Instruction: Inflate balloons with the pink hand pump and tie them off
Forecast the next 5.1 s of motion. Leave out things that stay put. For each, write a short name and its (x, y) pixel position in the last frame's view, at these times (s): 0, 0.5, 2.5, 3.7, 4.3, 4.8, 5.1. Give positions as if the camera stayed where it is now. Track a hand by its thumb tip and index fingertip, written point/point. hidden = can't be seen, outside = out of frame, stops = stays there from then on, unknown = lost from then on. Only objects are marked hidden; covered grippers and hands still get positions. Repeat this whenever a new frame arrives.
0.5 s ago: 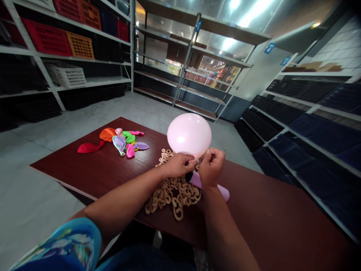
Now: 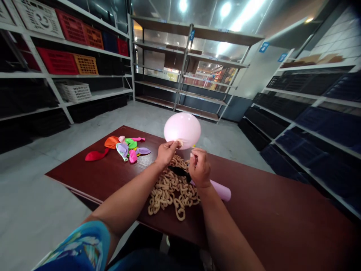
pale pink inflated balloon: (182, 129) (179, 113) hidden hidden hidden hidden hidden
orange balloon: (112, 142) (112, 142) (117, 130) (187, 155) (161, 149) (156, 147) (156, 149)
pink hand pump: (212, 187) (212, 187) (212, 187) (212, 187) (212, 187) (199, 181) (193, 173)
left hand: (178, 142)/(180, 147) (178, 133)/(176, 137) (114, 124)/(121, 126) (175, 146)/(176, 151) (170, 142)/(178, 140) (159, 140)/(158, 139) (159, 140)/(158, 138)
right hand: (193, 157)/(192, 153) (191, 157)/(189, 155) (187, 158)/(185, 157) (192, 150)/(191, 151) (174, 150)/(174, 150) (202, 190)/(203, 176) (198, 182)/(200, 168)

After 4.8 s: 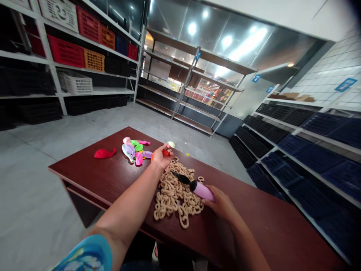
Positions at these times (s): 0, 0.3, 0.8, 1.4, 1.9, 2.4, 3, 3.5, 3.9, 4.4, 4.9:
orange balloon: (166, 153) (166, 154) (156, 156) (157, 158) (157, 157) (154, 156) (142, 134) (156, 138) (143, 137) (156, 137) (144, 136)
pink hand pump: (202, 190) (198, 182) (198, 179) (191, 175) (188, 172) (191, 172) (199, 172) (191, 169) (202, 173) (193, 170) (205, 173)
left hand: (168, 146)/(167, 145) (168, 147)/(167, 144) (169, 147)/(169, 144) (172, 149)/(171, 149) (166, 144)/(168, 153) (166, 143)/(169, 153) (157, 135)/(158, 142) (169, 137)/(169, 148) (159, 136)/(160, 144) (171, 139)/(170, 150) (160, 136)/(160, 145)
right hand: (204, 200)/(204, 186) (201, 191)/(204, 178) (200, 187)/(204, 176) (192, 182)/(196, 172) (188, 180)/(192, 169) (195, 181)/(198, 171) (206, 181)/(207, 177) (193, 178)/(199, 175) (206, 182)/(209, 177) (197, 180)/(201, 175) (210, 181)/(212, 175)

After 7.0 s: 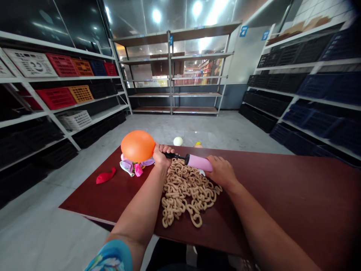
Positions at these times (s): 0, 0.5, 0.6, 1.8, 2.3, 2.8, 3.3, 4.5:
orange balloon: (138, 146) (132, 147) (131, 148) (128, 150) (137, 143) (133, 148) (134, 145) (126, 148)
pink hand pump: (197, 162) (205, 158) (209, 158) (206, 161) (194, 163) (204, 163) (196, 162) (209, 162)
right hand: (207, 169)/(208, 161) (215, 164)/(213, 155) (219, 163)/(216, 154) (220, 166)/(217, 159) (203, 171)/(204, 164) (213, 169)/(212, 162) (207, 170)/(205, 160) (218, 168)/(215, 159)

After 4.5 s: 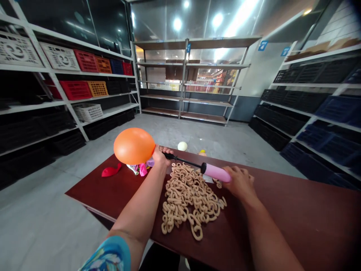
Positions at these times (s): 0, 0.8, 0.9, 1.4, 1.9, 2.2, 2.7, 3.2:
orange balloon: (134, 146) (137, 145) (134, 145) (146, 145) (133, 145) (142, 146) (137, 145) (146, 146)
pink hand pump: (215, 172) (208, 172) (214, 172) (201, 172) (214, 173) (207, 173) (213, 174) (209, 173)
left hand: (159, 144)/(161, 152) (164, 145)/(164, 153) (161, 144)/(161, 152) (171, 147)/(172, 156) (160, 145)/(161, 152) (168, 147)/(169, 155) (164, 145)/(164, 153) (172, 148)/(174, 157)
right hand: (223, 181)/(222, 171) (218, 181)/(215, 168) (223, 180)/(220, 168) (208, 182)/(210, 171) (224, 180)/(223, 172) (216, 181)/(216, 173) (220, 183)/(220, 174) (220, 183)/(218, 174)

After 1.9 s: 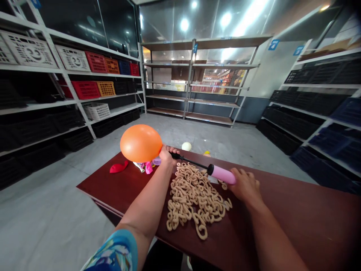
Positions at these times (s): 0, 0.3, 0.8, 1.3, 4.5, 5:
orange balloon: (141, 143) (150, 144) (144, 144) (153, 144) hidden (162, 121)
pink hand pump: (221, 174) (213, 173) (219, 175) (216, 174) (236, 196) (236, 196)
left hand: (167, 144)/(167, 151) (174, 146)/(175, 154) (170, 144)/(171, 152) (179, 147)/(180, 156) unknown
right hand: (230, 182)/(230, 174) (222, 182)/(222, 174) (226, 185)/(227, 176) (226, 184)/(224, 175) unknown

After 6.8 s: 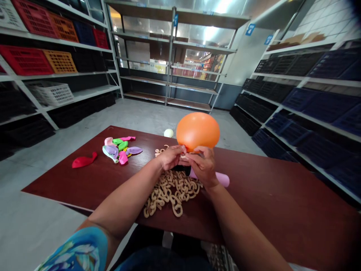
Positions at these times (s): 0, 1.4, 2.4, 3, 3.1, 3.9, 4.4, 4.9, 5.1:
orange balloon: (198, 132) (197, 130) (191, 121) (213, 123) (216, 128) (191, 126) (189, 128) (189, 128) (191, 126)
tan elastic band: (186, 156) (192, 152) (171, 140) (183, 146) (182, 146) (178, 144) (183, 148) (187, 147) (188, 147)
right hand: (191, 158)/(186, 155) (201, 149)/(198, 152) (180, 141)/(175, 150) (184, 151)/(180, 147) (185, 149)/(182, 147) (185, 152)/(180, 151) (186, 150)/(185, 150) (189, 149)/(190, 152) (190, 147)/(192, 150)

